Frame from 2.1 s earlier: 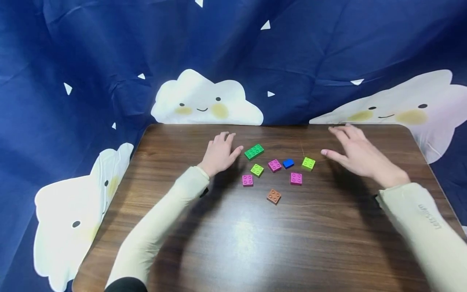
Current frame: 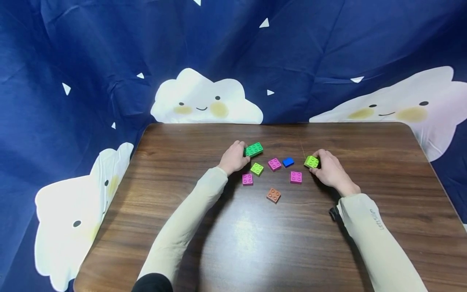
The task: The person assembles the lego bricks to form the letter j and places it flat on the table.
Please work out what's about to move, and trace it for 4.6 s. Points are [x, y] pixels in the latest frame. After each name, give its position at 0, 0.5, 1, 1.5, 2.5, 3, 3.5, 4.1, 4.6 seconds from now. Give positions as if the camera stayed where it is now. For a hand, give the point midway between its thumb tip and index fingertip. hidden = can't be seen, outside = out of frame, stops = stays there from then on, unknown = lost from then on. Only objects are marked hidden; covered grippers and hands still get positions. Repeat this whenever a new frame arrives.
green rectangular lego brick: [254, 150] [260, 157] [267, 179] [270, 204] [276, 214] stops
lime square lego brick: [312, 162] [314, 163] [312, 166] [306, 181] [291, 213] stops
left hand: [253, 153] [259, 160] [264, 181] [270, 204] [275, 215] stops
right hand: [318, 163] [321, 163] [318, 167] [311, 183] [295, 214] stops

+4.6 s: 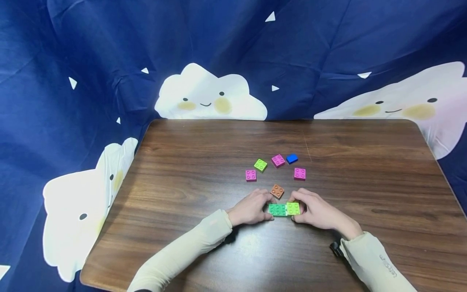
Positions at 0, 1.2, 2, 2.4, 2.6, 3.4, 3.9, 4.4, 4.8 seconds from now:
pink square lego brick: [251, 175] [251, 175] [251, 176] [252, 178] [254, 179] [263, 191] [266, 200] [268, 205] [268, 208]
left hand: [279, 212] [258, 176] [256, 178] [256, 180] [258, 181] [268, 194] [272, 202] [273, 208] [274, 210]

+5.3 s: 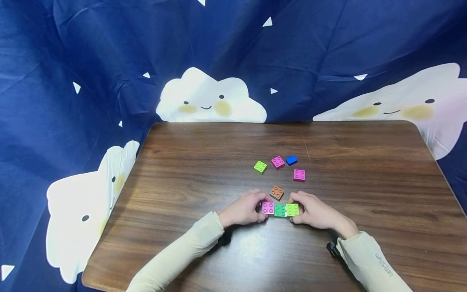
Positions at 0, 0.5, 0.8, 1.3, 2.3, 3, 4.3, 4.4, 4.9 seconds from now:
pink square lego brick: [299, 174] [299, 174] [299, 174] [299, 174] [299, 174] [299, 174] [306, 177] [306, 178] [306, 183]
right hand: [297, 215] [297, 214] [296, 214] [294, 213] [304, 175] [303, 175] [311, 178] [311, 180] [311, 184]

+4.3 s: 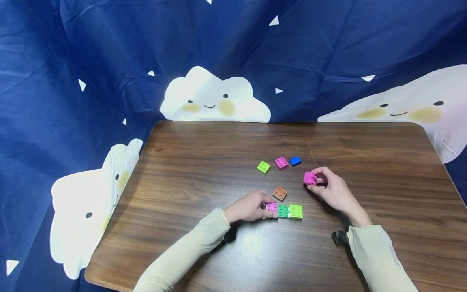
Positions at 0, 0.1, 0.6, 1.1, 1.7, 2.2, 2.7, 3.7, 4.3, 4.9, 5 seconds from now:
pink square lego brick: [310, 178] [310, 179] [310, 184] [307, 194] [300, 206] [298, 210] stops
right hand: [316, 180] [315, 181] [315, 186] [311, 195] [304, 208] [302, 211] stops

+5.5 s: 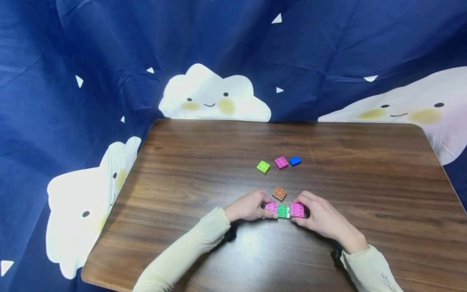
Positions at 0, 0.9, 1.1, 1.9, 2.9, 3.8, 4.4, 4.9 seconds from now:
pink square lego brick: [281, 162] [281, 162] [281, 162] [281, 163] [281, 166] [285, 161] [290, 157] [296, 157]
right hand: [297, 213] [298, 186] [294, 176] [285, 161] [286, 165] [289, 161] [294, 157] [301, 159]

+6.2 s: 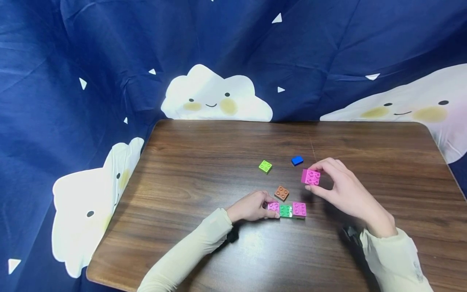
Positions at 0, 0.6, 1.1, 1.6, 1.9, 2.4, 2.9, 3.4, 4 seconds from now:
pink square lego brick: [311, 178] [304, 199] [303, 205] stops
right hand: [313, 180] [306, 201] [304, 208] stops

